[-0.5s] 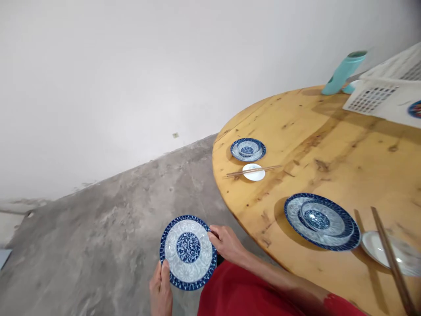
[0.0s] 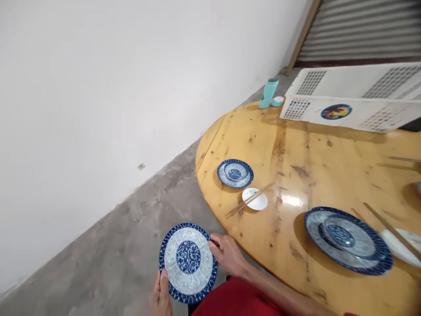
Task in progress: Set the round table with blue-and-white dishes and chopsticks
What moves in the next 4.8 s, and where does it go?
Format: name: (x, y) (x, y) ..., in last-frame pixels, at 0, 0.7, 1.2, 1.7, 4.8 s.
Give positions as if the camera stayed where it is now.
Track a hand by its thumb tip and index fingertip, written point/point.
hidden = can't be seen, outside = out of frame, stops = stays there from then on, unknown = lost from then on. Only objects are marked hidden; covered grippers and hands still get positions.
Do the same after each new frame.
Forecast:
blue-and-white patterned plate: (188, 260) (169, 170) (184, 140) (210, 129) (241, 125)
right hand: (206, 240)/(219, 248) (181, 172)/(183, 179) (192, 144)/(191, 150) (212, 136)/(208, 141) (233, 132)/(231, 131)

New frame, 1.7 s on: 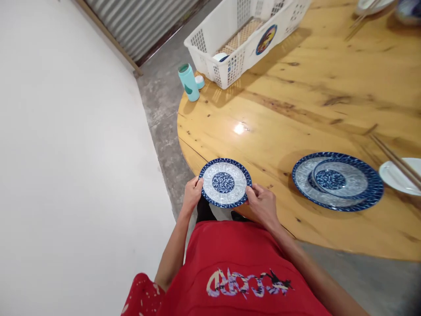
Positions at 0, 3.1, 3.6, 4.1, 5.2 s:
blue-and-white patterned plate: (224, 183) (220, 134) stops
left hand: (202, 179)/(198, 187) (208, 128)/(204, 132) unknown
right hand: (246, 187)/(249, 198) (226, 150)/(223, 151) (228, 149)/(224, 150) (227, 149)/(223, 150) (225, 148)/(222, 149)

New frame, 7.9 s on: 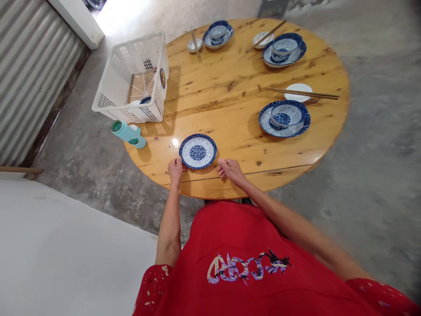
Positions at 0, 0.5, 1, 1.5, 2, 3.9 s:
right hand: (218, 160)/(219, 167) (285, 187)/(282, 190) (300, 187)/(294, 187) (289, 187)/(285, 186) (308, 189)/(302, 188) outside

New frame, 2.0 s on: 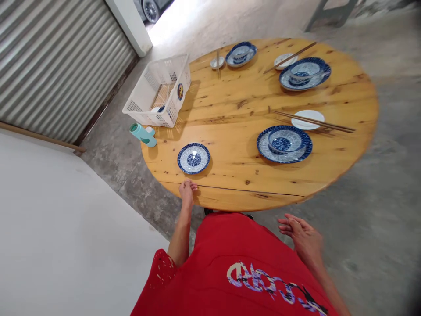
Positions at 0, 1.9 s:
left hand: (188, 179)/(191, 182) outside
right hand: (285, 217)/(284, 215) outside

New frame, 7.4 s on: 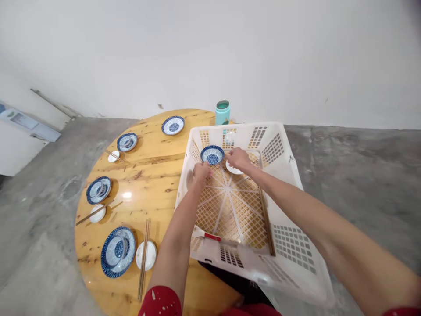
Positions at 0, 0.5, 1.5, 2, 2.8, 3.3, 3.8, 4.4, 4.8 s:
small blue-and-white bowl: (212, 156) (212, 158) outside outside (27, 289) (29, 237) (55, 189) (80, 149) (96, 126)
right hand: (226, 159)/(227, 162) (221, 158)/(221, 162) outside outside (34, 280)/(41, 278) (33, 234)/(42, 234) unknown

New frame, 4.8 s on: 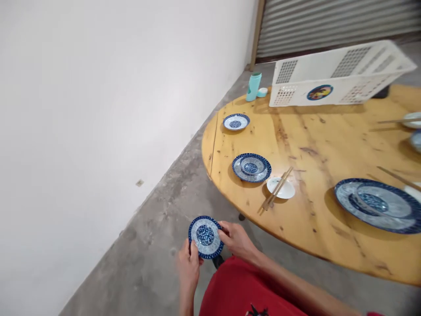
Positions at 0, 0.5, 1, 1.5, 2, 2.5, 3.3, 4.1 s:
small blue-and-white bowl: (206, 236) (190, 178) (200, 141) (223, 116) (238, 118) (239, 120) (238, 119) (236, 111)
left hand: (196, 240)/(198, 251) (184, 177)/(183, 186) (194, 138)/(191, 144) (220, 114)/(220, 118) (236, 113)/(238, 117) (238, 116)/(240, 119) (239, 116)/(242, 119) (219, 118)/(217, 123)
right hand: (219, 232)/(218, 237) (199, 178)/(198, 182) (206, 143)/(204, 147) (225, 121)/(223, 124) (242, 125)/(240, 126) unknown

